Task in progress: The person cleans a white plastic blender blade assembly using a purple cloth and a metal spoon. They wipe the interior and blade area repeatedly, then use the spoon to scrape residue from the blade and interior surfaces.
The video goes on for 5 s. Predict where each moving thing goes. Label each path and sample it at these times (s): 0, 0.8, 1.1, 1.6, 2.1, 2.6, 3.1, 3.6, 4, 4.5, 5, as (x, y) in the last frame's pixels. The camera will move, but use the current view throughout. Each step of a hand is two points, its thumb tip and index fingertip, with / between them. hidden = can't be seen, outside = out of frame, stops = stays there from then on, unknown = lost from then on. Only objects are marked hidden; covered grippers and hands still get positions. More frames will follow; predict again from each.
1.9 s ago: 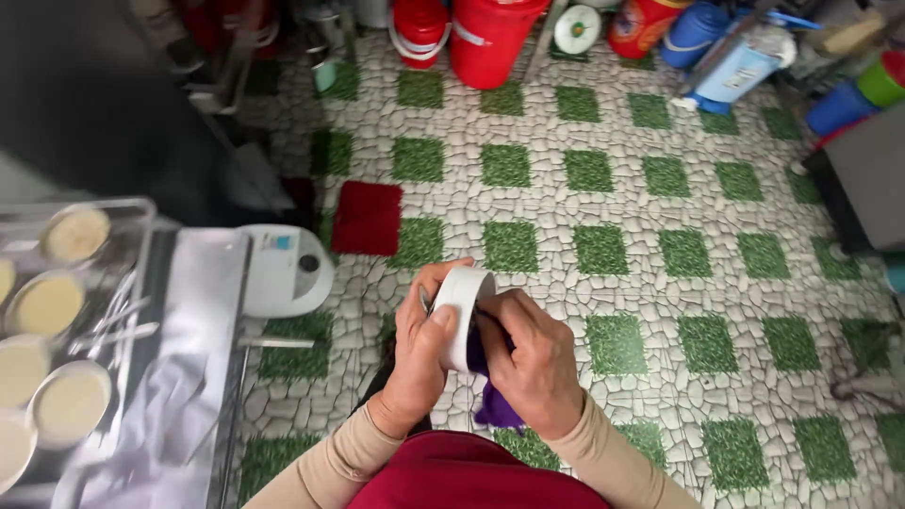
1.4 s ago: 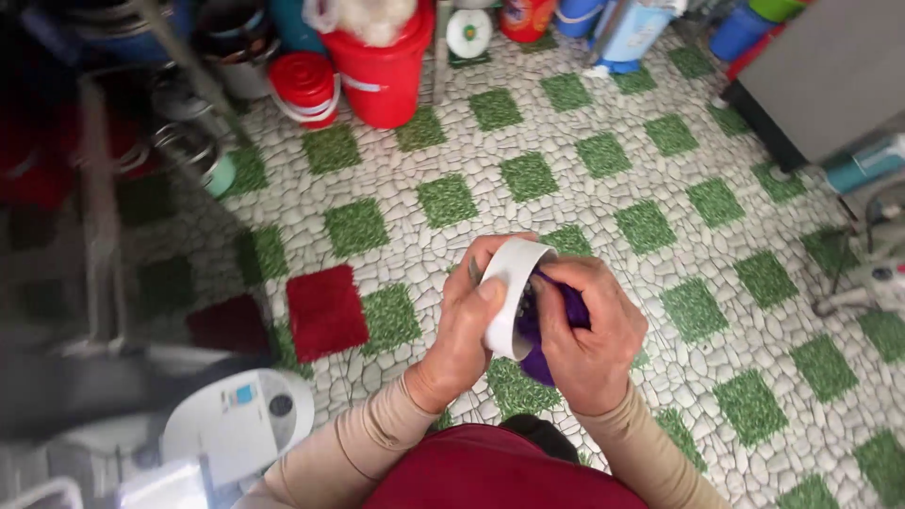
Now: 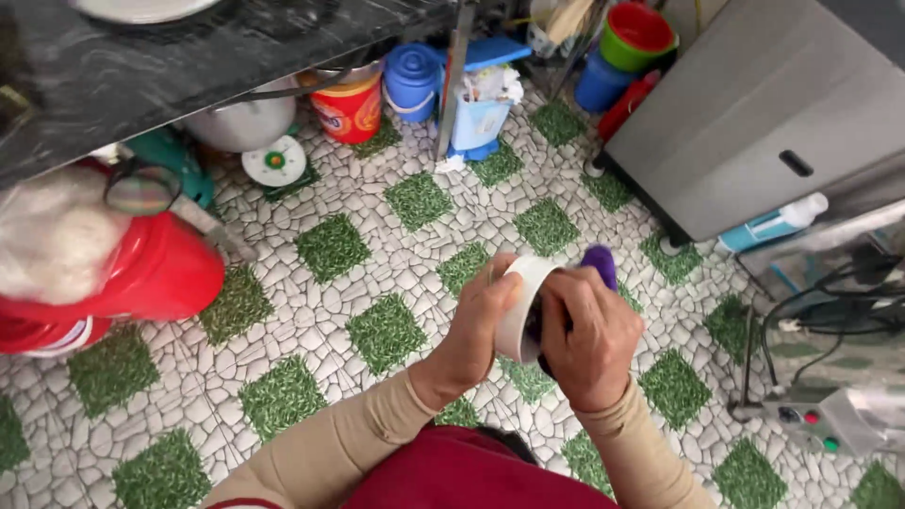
white plastic blender blade assembly: (526, 307) outside outside outside outside outside outside outside outside outside outside
purple cloth: (597, 269) (762, 32) outside outside outside outside outside outside outside outside outside
left hand: (514, 276)/(532, 274) outside outside outside outside outside outside outside outside outside outside
right hand: (543, 280)/(542, 285) outside outside outside outside outside outside outside outside outside outside

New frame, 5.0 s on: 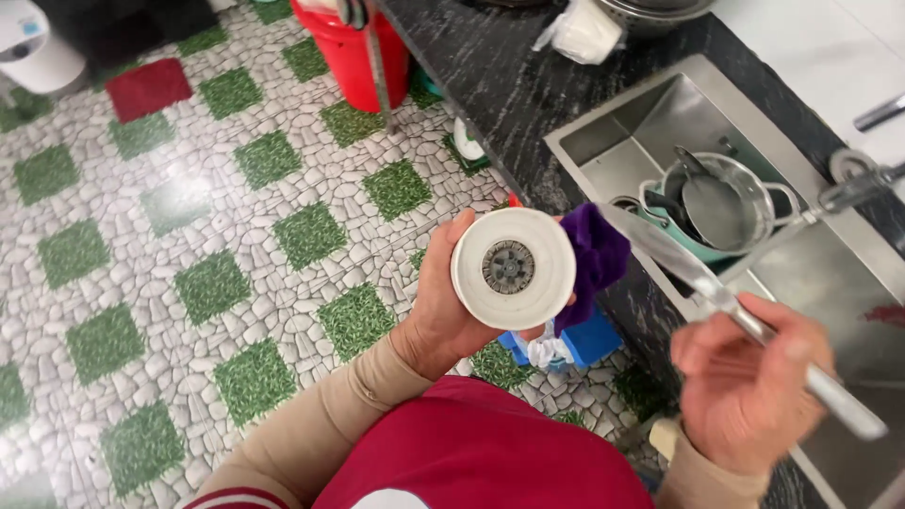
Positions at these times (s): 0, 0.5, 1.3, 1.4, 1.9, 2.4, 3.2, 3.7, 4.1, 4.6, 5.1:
white plastic blender blade assembly: (512, 269) (450, 245) (411, 279) (400, 279) (317, 294) (175, 299) outside outside outside outside outside
purple cloth: (594, 257) (521, 197) (458, 209) (446, 209) (331, 209) (226, 234) outside outside outside outside outside
metal table knife: (728, 304) (697, 258) (589, 250) (570, 250) (473, 230) (340, 207) (85, 159) outside outside outside outside
left hand: (471, 213)/(561, 235) (384, 208)/(485, 184) (329, 254)/(423, 226) (320, 254)/(408, 229) (229, 283)/(321, 223) (72, 276)/(203, 225) outside outside outside outside outside
right hand: (786, 339)/(747, 304) (799, 264)/(727, 264) (634, 249)/(594, 241) (618, 254)/(571, 239) (519, 235)/(480, 220) (396, 216)/(353, 216) (93, 154)/(95, 143) (5, 6)/outside outside outside outside

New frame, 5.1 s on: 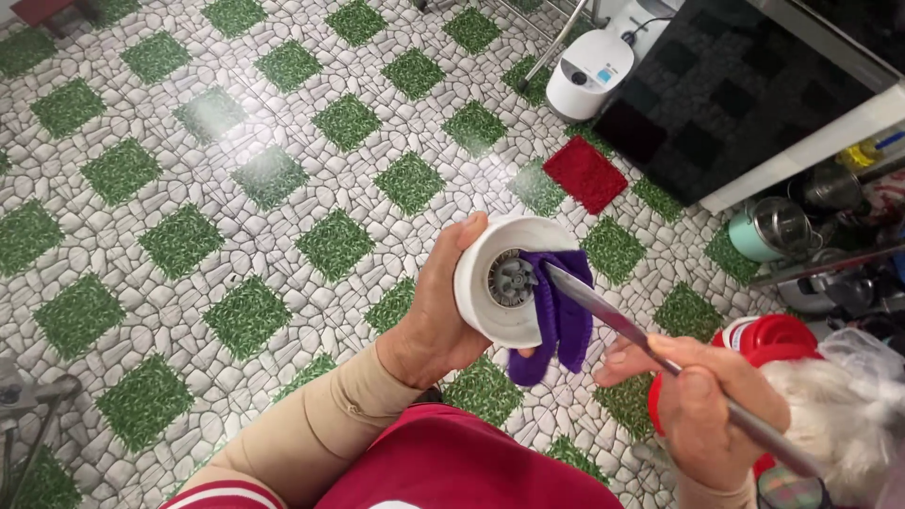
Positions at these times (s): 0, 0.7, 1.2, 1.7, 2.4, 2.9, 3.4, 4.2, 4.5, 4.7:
white plastic blender blade assembly: (512, 279) (492, 148) outside outside outside outside outside outside outside outside
purple cloth: (559, 311) (534, 155) outside outside outside outside outside outside outside outside
metal table knife: (659, 353) (603, 184) (643, 8) outside outside outside outside outside outside outside
left hand: (479, 213)/(550, 247) (458, 96)/(530, 117) outside outside outside outside outside outside outside outside
right hand: (689, 370)/(662, 344) (628, 190)/(611, 185) outside/(644, 2) outside/(621, 24) outside outside outside outside outside outside

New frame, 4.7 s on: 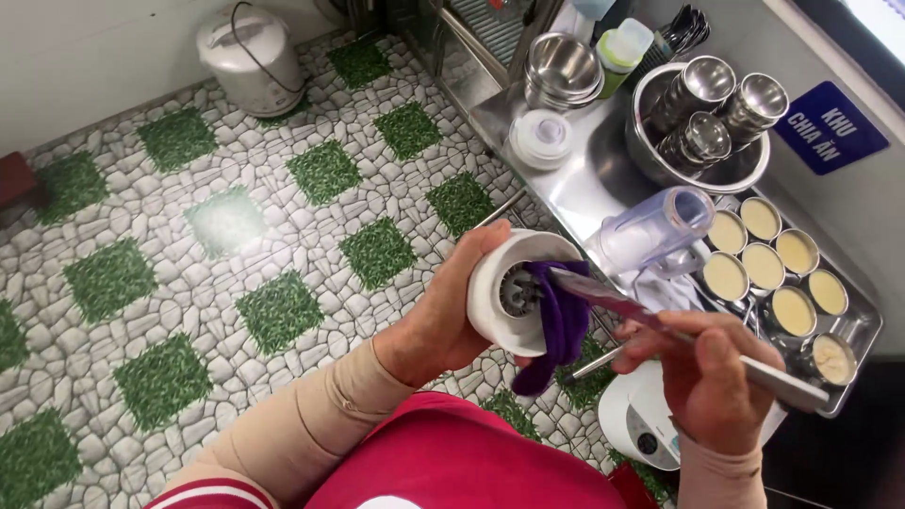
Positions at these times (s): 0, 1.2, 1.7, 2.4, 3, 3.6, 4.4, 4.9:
white plastic blender blade assembly: (519, 291) (543, 119) (525, 120) (528, 127) (521, 104) (521, 102) (518, 113) (509, 114)
purple cloth: (560, 320) (588, 129) (566, 127) (573, 142) (563, 118) (560, 117) (548, 133) (539, 133)
metal table knife: (672, 331) (679, 184) (621, 187) (639, 207) (634, 199) (638, 199) (622, 153) (621, 154)
left hand: (512, 228)/(560, 264) (530, 63)/(577, 106) (510, 61)/(575, 103) (516, 71)/(558, 112) (505, 51)/(554, 91) (507, 47)/(566, 88) (527, 46)/(561, 106) (524, 49)/(550, 126)
right hand: (706, 333)/(664, 321) (716, 188)/(678, 185) (655, 196)/(627, 185) (666, 212)/(647, 192) (686, 207)/(648, 197) (675, 206)/(641, 195) (642, 177)/(623, 162) (652, 154)/(604, 185)

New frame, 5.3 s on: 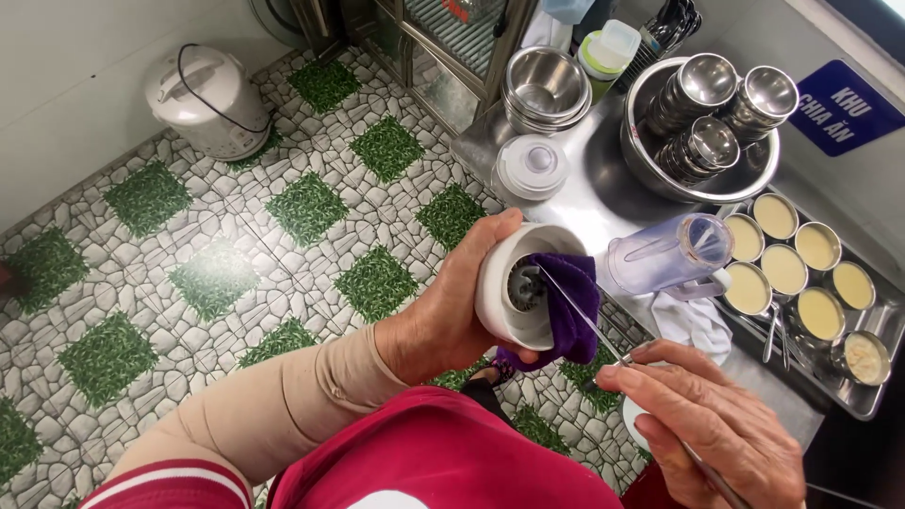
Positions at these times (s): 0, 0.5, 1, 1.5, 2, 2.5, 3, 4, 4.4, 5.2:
white plastic blender blade assembly: (526, 284) (525, 291) (539, 278) (516, 277) (522, 288) (522, 295) (528, 262) (529, 273) (528, 271) (538, 286)
purple cloth: (570, 307) (569, 323) (580, 313) (547, 328) (554, 333) (557, 335) (558, 308) (552, 317) (558, 318) (570, 331)
metal table knife: (622, 365) (668, 332) (678, 339) (634, 360) (657, 343) (655, 349) (624, 355) (630, 344) (656, 353) (648, 376)
left hand: (517, 210)/(578, 261) (526, 215)/(582, 278) (515, 229)/(576, 258) (502, 203)/(563, 265) (516, 213)/(565, 272) (523, 226)/(571, 285) (499, 212)/(559, 244) (517, 216)/(564, 279) (502, 211)/(559, 248) (509, 220)/(567, 319)
right hand: (645, 418)/(620, 378) (708, 358)/(670, 326) (713, 378)/(681, 336) (663, 402)/(635, 361) (687, 357)/(654, 335) (694, 364)/(655, 343) (642, 382)/(620, 352) (662, 362)/(634, 339) (693, 378)/(663, 350) (677, 412)/(651, 366)

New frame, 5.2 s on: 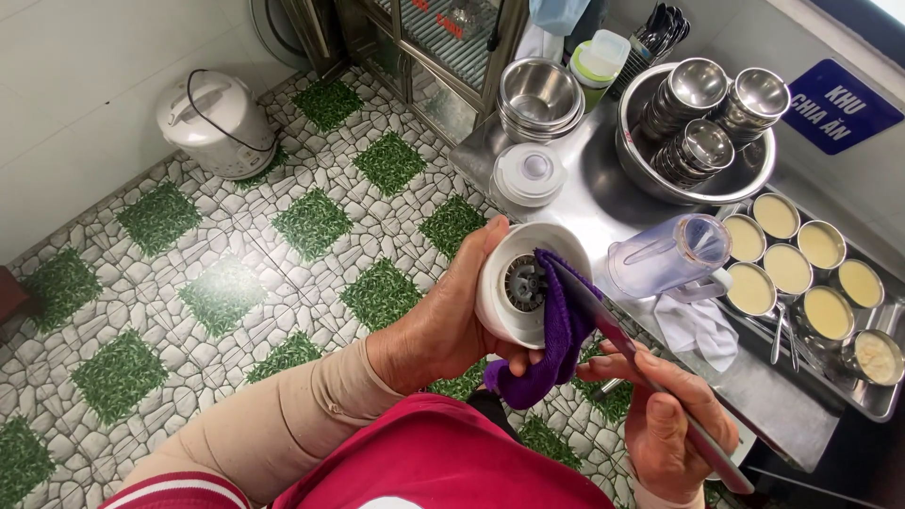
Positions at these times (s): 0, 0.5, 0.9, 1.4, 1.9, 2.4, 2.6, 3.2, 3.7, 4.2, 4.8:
white plastic blender blade assembly: (527, 283) (538, 296) (540, 297) (538, 291) (529, 288) (522, 269) (521, 267) (508, 255) (508, 278) (471, 234) (523, 115)
purple cloth: (560, 325) (565, 330) (574, 333) (573, 327) (562, 319) (560, 294) (556, 299) (570, 263) (572, 284) (564, 240) (556, 191)
metal table knife: (639, 368) (629, 377) (657, 366) (672, 361) (631, 352) (631, 351) (632, 349) (637, 336) (614, 316) (656, 323) (623, 255)
left hand: (498, 219)/(557, 314) (530, 247)/(564, 281) (532, 242)/(574, 276) (521, 231)/(575, 301) (523, 234)/(560, 264) (492, 211)/(555, 274) (495, 207)/(554, 289) (461, 207)/(551, 237) (468, 230)/(566, 227) (433, 184)/(519, 212) (486, 57)/(567, 99)
right hand: (667, 402)/(642, 358) (658, 437)/(620, 390) (689, 389)/(661, 355) (703, 378)/(671, 352) (663, 406)/(639, 368) (661, 379)/(634, 337) (652, 374)/(630, 338) (668, 353)/(645, 320) (649, 336)/(629, 318) (708, 352)/(673, 322) (639, 251)/(604, 236)

